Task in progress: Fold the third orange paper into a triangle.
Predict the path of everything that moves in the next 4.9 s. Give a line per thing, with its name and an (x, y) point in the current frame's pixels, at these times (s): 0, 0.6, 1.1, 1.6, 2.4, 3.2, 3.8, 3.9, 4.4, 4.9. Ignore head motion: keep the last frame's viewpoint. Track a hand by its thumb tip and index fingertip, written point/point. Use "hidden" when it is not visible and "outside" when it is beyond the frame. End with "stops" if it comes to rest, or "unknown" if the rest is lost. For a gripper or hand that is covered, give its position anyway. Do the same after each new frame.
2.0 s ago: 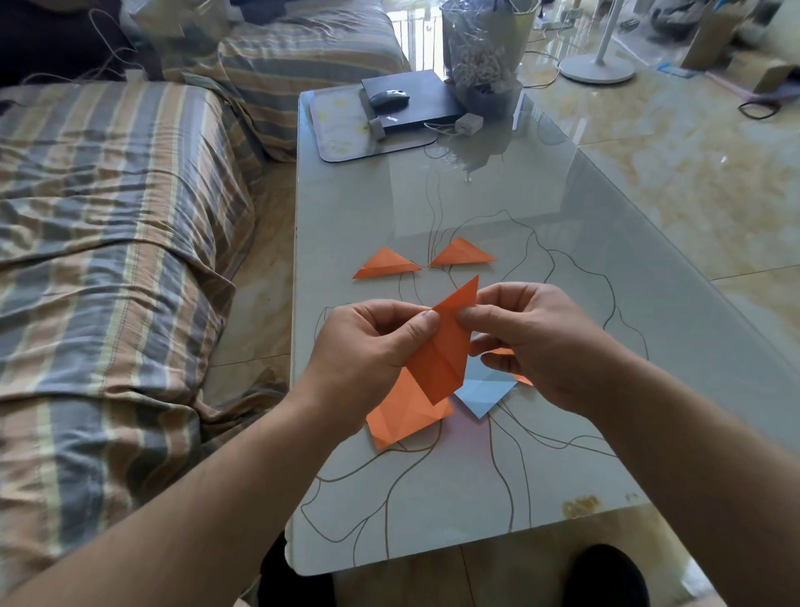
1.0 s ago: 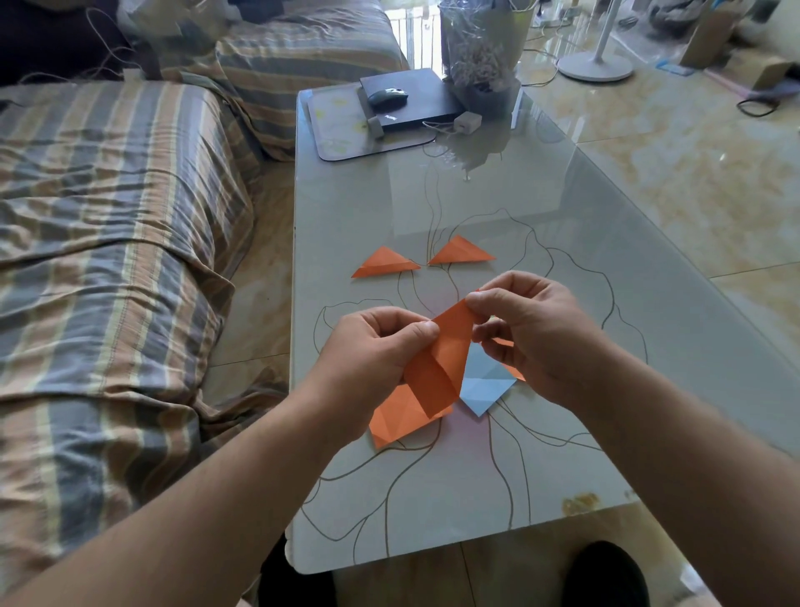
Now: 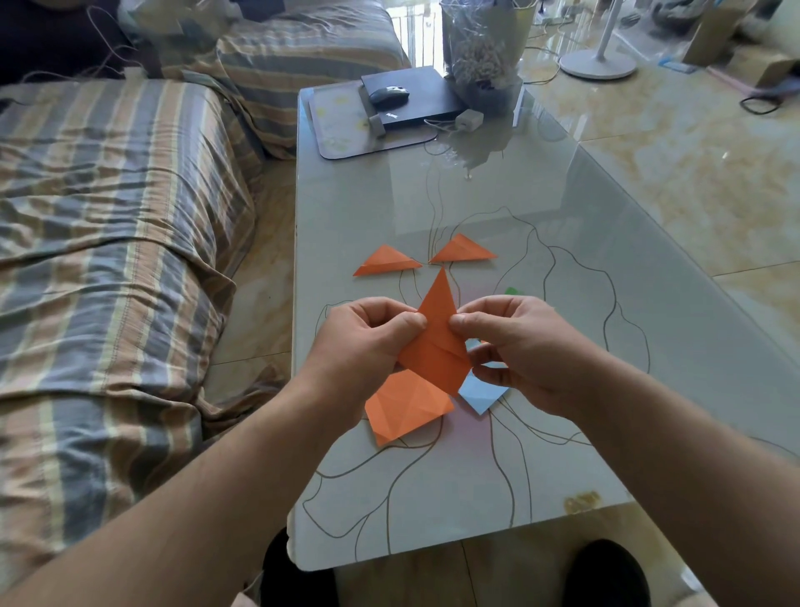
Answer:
orange origami paper: (438, 343) (435, 332) (429, 325) (421, 316) (443, 350) (446, 274) (415, 286) (411, 285) (400, 282) (411, 286)
left hand: (421, 317)/(427, 324) (416, 308)/(420, 315) (408, 303)/(410, 309) (396, 295)/(399, 303) (426, 323)/(430, 333) (430, 290)/(434, 304) (427, 307)/(423, 318) (423, 304)/(421, 316) (416, 301)/(412, 311) (421, 303)/(411, 309)
right hand: (448, 317)/(452, 324) (447, 315)/(450, 323) (449, 314)/(449, 325) (451, 318)/(449, 334) (451, 312)/(449, 327) (458, 291)/(469, 306) (441, 304)/(449, 312) (445, 300)/(453, 306) (462, 297)/(467, 302) (447, 318)/(451, 327)

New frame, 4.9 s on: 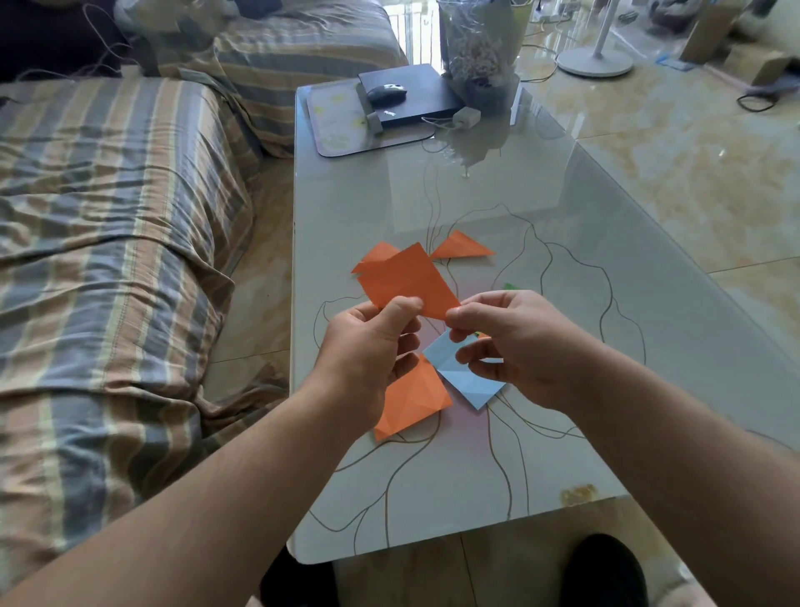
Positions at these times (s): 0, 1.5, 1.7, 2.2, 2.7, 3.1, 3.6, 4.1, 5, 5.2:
orange origami paper: (409, 282) (408, 281) (409, 288) (436, 316) (442, 306) (440, 308) (444, 328) (459, 337) (417, 332) (417, 329)
left hand: (419, 298)/(409, 304) (372, 289)/(377, 300) (371, 276)/(388, 295) (427, 316)/(428, 315) (405, 310)/(416, 308) (406, 313)/(410, 297) (408, 308)/(425, 303) (428, 304)/(443, 315) (402, 310)/(380, 275) (413, 312)/(394, 263)
right hand: (444, 314)/(448, 322) (441, 300)/(456, 323) (438, 305)/(457, 327) (447, 302)/(446, 303) (455, 302)/(452, 298) (450, 304)/(445, 298) (448, 305)/(447, 298) (455, 305)/(457, 305) (452, 341)/(451, 306) (445, 325)/(442, 293)

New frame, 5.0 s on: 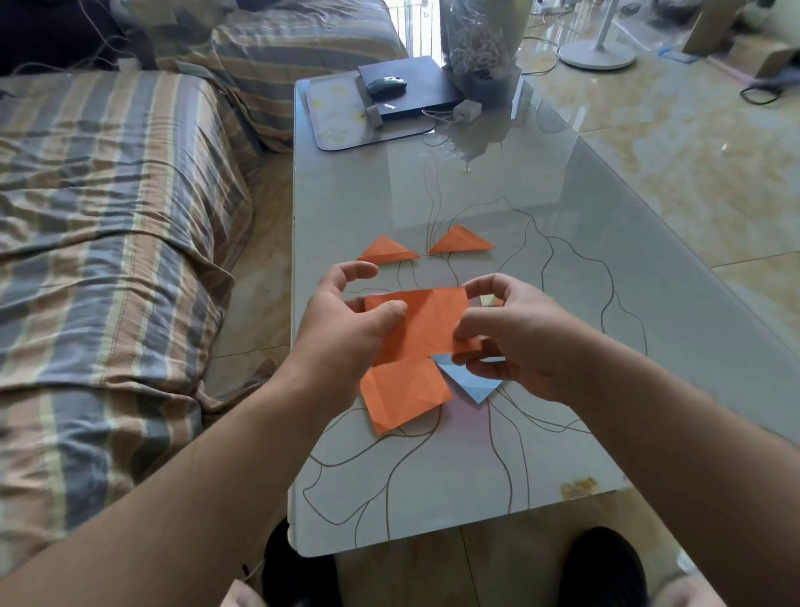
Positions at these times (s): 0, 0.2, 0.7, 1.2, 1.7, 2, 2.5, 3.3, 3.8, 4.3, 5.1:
orange origami paper: (418, 325) (418, 322) (402, 346) (401, 328) (436, 258) (437, 258) (440, 257) (437, 271) (424, 286) (422, 284) (418, 274)
left hand: (403, 304)/(380, 269) (414, 305)/(394, 256) (411, 299)/(394, 258) (404, 282)/(396, 266) (416, 303)/(413, 278) (423, 310)/(420, 285) (422, 296)/(420, 285) (425, 301)/(415, 285) (429, 316)/(425, 310) (437, 307)/(432, 307) (422, 299)/(411, 294)
right hand: (452, 334)/(451, 299) (446, 319)/(443, 287) (440, 346)/(424, 347) (421, 352)/(418, 337) (449, 300)/(454, 282) (448, 303)/(454, 285) (444, 298)/(455, 296) (448, 292)/(464, 280) (433, 308)/(439, 314) (430, 314)/(434, 325) (446, 301)/(442, 317)

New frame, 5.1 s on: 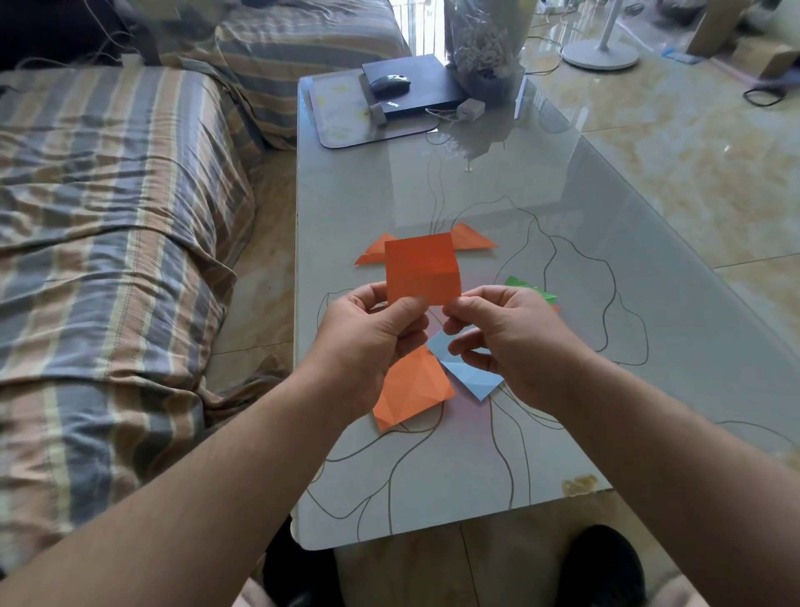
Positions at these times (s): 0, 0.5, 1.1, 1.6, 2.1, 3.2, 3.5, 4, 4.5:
orange origami paper: (422, 270) (456, 290) (463, 298) (460, 276) (458, 263) (452, 258) (440, 259) (479, 327) (486, 314)
left hand: (426, 295)/(415, 291) (463, 320)/(458, 336) (470, 328)/(477, 341) (471, 308)/(473, 324) (434, 291)/(450, 305) (449, 293)/(449, 308) (434, 297)/(442, 307) (441, 337)/(447, 325) (452, 302)/(459, 289)
right hand: (450, 298)/(446, 313) (460, 329)/(465, 343) (478, 342)/(476, 340) (471, 315)/(485, 327) (472, 309)/(476, 314) (453, 302)/(465, 315) (447, 303)/(457, 302) (473, 316)/(475, 257) (468, 303)/(467, 269)

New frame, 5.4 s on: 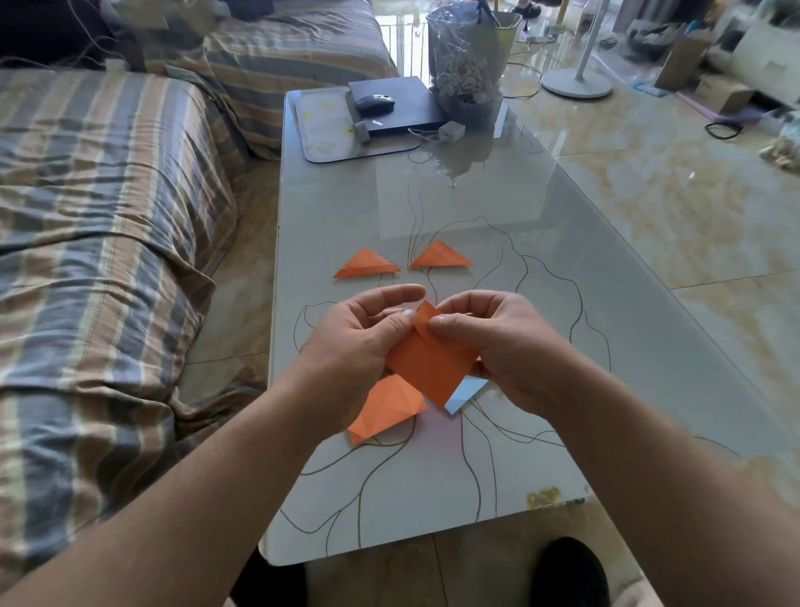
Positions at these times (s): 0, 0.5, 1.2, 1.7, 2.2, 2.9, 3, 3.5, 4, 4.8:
orange origami paper: (432, 354) (431, 354) (434, 355) (439, 342) (442, 343) (441, 339) (446, 333) (445, 343) (448, 345) (447, 354)
left hand: (410, 312)/(423, 297) (416, 312)/(424, 299) (427, 319)/(423, 309) (413, 310)/(415, 306) (416, 319)/(418, 304) (414, 321)/(415, 310) (415, 321)/(416, 311) (413, 319)/(404, 305) (403, 314)/(405, 305) (401, 324)/(403, 305)
right hand: (427, 322)/(431, 317) (422, 318)/(432, 316) (426, 317)/(433, 316) (412, 322)/(430, 317) (421, 315)/(435, 321) (421, 316)/(439, 316) (425, 317)/(446, 292) (424, 318)/(437, 286) (423, 319)/(436, 291) (423, 328)/(428, 318)

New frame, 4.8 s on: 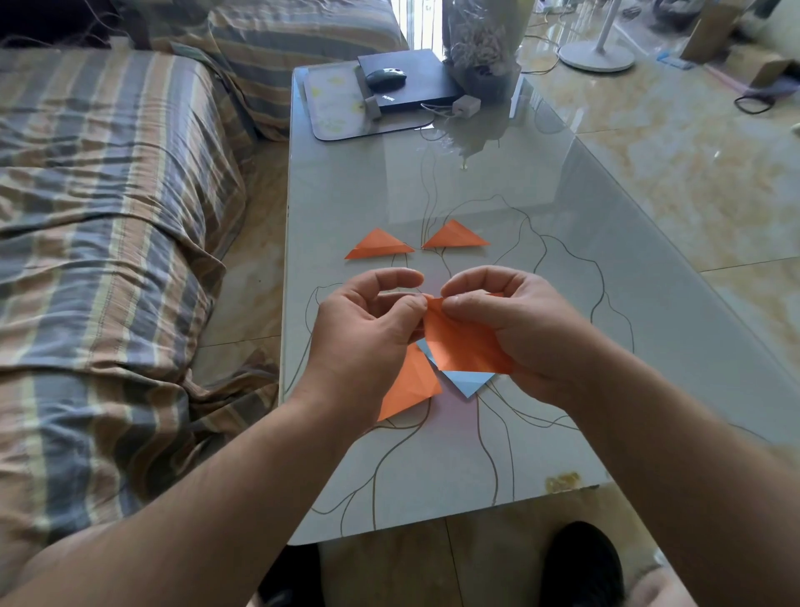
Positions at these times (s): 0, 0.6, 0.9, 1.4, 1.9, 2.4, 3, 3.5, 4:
orange origami paper: (466, 334) (467, 335) (468, 335) (467, 337) (459, 332) (452, 324) (452, 325) (455, 331) (459, 325)
left hand: (417, 303)/(420, 283) (430, 307)/(423, 281) (434, 310)/(424, 277) (436, 306)/(422, 276) (429, 301)/(411, 275) (422, 302)/(406, 277) (422, 309)/(401, 271) (405, 288)/(416, 280) (435, 312)/(430, 290)
right hand: (441, 307)/(447, 297) (440, 308)/(444, 300) (435, 318)/(441, 281) (436, 323)/(442, 274) (440, 322)/(444, 277) (444, 325)/(444, 284) (444, 327)/(443, 285) (446, 336)/(442, 290) (456, 326)/(447, 278)

